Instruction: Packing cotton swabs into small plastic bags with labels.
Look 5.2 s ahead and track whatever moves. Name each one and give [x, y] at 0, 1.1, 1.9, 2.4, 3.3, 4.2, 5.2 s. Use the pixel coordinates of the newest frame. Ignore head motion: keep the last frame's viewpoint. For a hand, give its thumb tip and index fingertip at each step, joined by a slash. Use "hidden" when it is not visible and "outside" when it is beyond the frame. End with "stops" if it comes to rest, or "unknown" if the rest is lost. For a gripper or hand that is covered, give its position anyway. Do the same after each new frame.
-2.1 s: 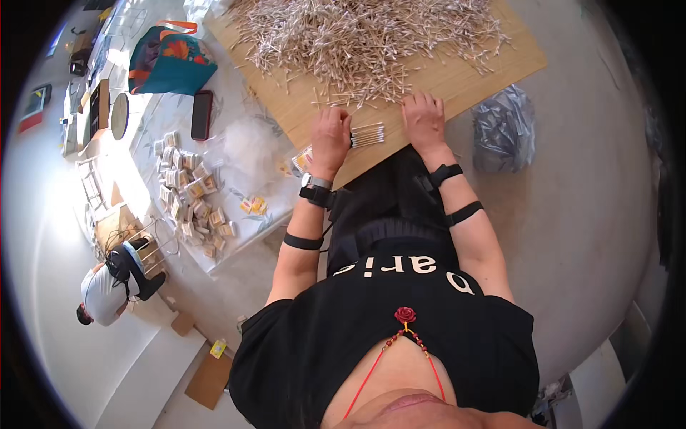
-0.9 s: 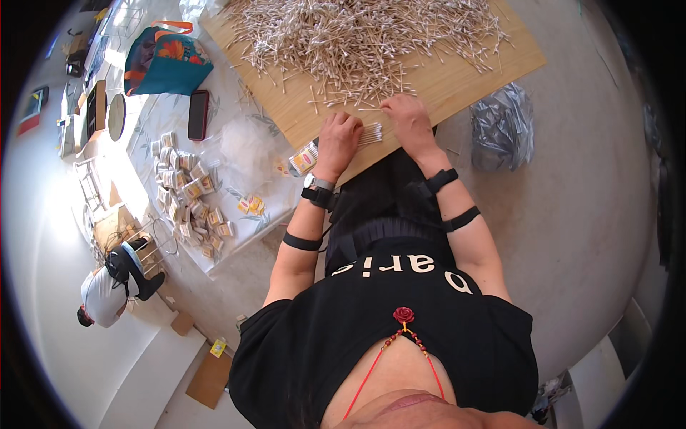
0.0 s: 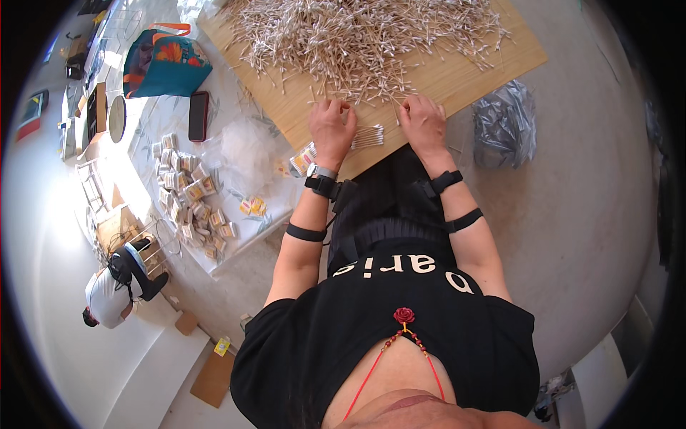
single cotton swab: hidden hidden [301, 96] [305, 91] [358, 113] [365, 120] hidden
left hand: [350, 110]/[346, 109] [309, 101]/[308, 104] [295, 100]/[294, 101] [288, 100]/[289, 98] [345, 119]/[345, 114] [356, 127]/[354, 124] [362, 131]/[358, 118]
right hand: [400, 108]/[405, 107] [384, 120]/[384, 113] [390, 118]/[391, 114] [390, 115]/[390, 110] [388, 113]/[389, 108] [380, 113]/[381, 110] [391, 141]/[388, 132]

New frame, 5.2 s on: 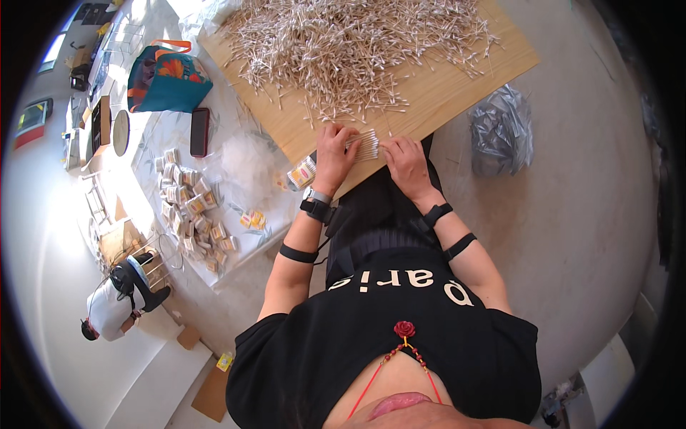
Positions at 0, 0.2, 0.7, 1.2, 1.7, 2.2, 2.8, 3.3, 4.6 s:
left hand: [359, 144]/[354, 131] [370, 156]/[357, 128] [372, 156]/[355, 126] [373, 152]/[354, 125] [384, 156]/[361, 127] [391, 157]/[365, 127] unknown

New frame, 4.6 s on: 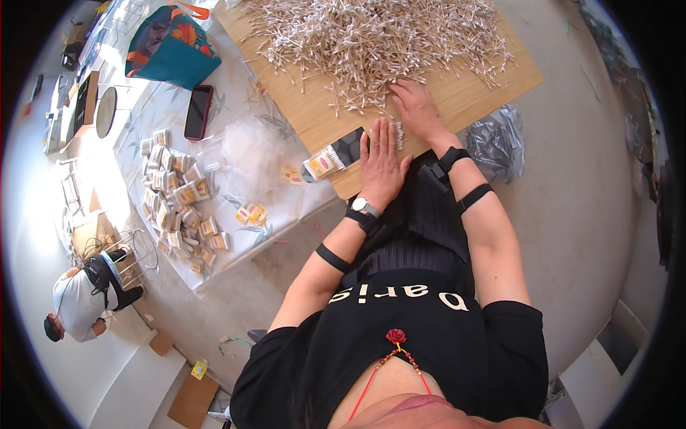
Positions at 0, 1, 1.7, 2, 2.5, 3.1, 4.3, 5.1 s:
right hand: [396, 97]/[393, 84] [405, 101]/[415, 95] [381, 122]/[375, 114] [384, 112]/[377, 106] [379, 104]/[387, 99] [410, 118]/[413, 116] [366, 112]/[362, 107] [367, 112]/[362, 112]

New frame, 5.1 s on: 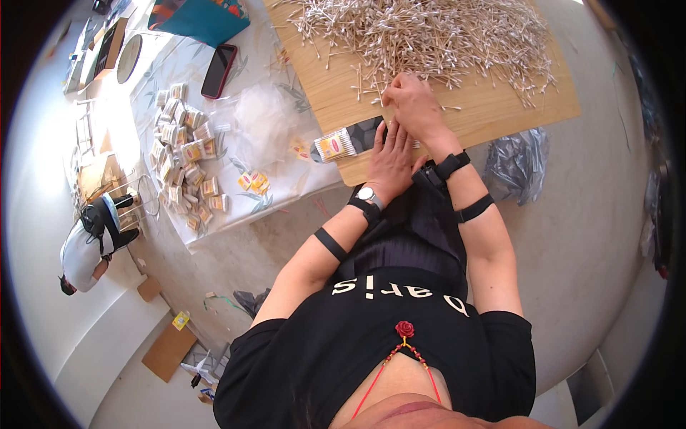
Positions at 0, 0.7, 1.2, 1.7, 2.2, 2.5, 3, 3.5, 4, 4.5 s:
right hand: [392, 101]/[387, 100] [434, 114]/[426, 108] [416, 113]/[406, 100] [415, 88]/[412, 80] [460, 63]/[463, 59] [420, 80]/[422, 76] [399, 85]/[402, 83] [401, 85]/[403, 82] [432, 81]/[428, 80] [521, 71]/[516, 64]

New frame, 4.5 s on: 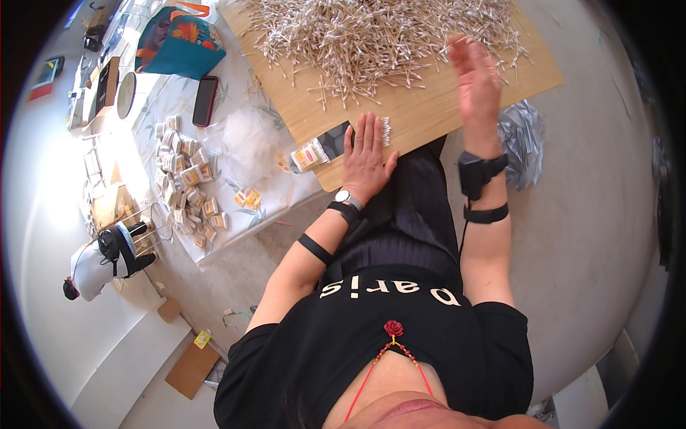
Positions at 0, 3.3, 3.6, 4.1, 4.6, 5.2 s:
right hand: [474, 47]/[468, 41] [463, 60]/[460, 53] [458, 63]/[452, 50] [454, 58]/[463, 43] [394, 53]/[417, 35] outside

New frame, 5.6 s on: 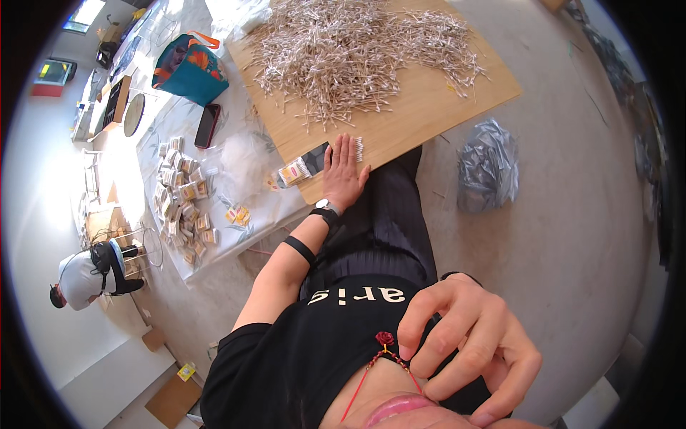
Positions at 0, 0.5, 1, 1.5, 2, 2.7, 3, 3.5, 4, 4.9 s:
right hand: [501, 419]/[482, 414] [543, 300]/[482, 267] [414, 132]/[399, 128] [386, 149]/[384, 139] [364, 160]/[378, 132] [376, 159]/[378, 147] stops

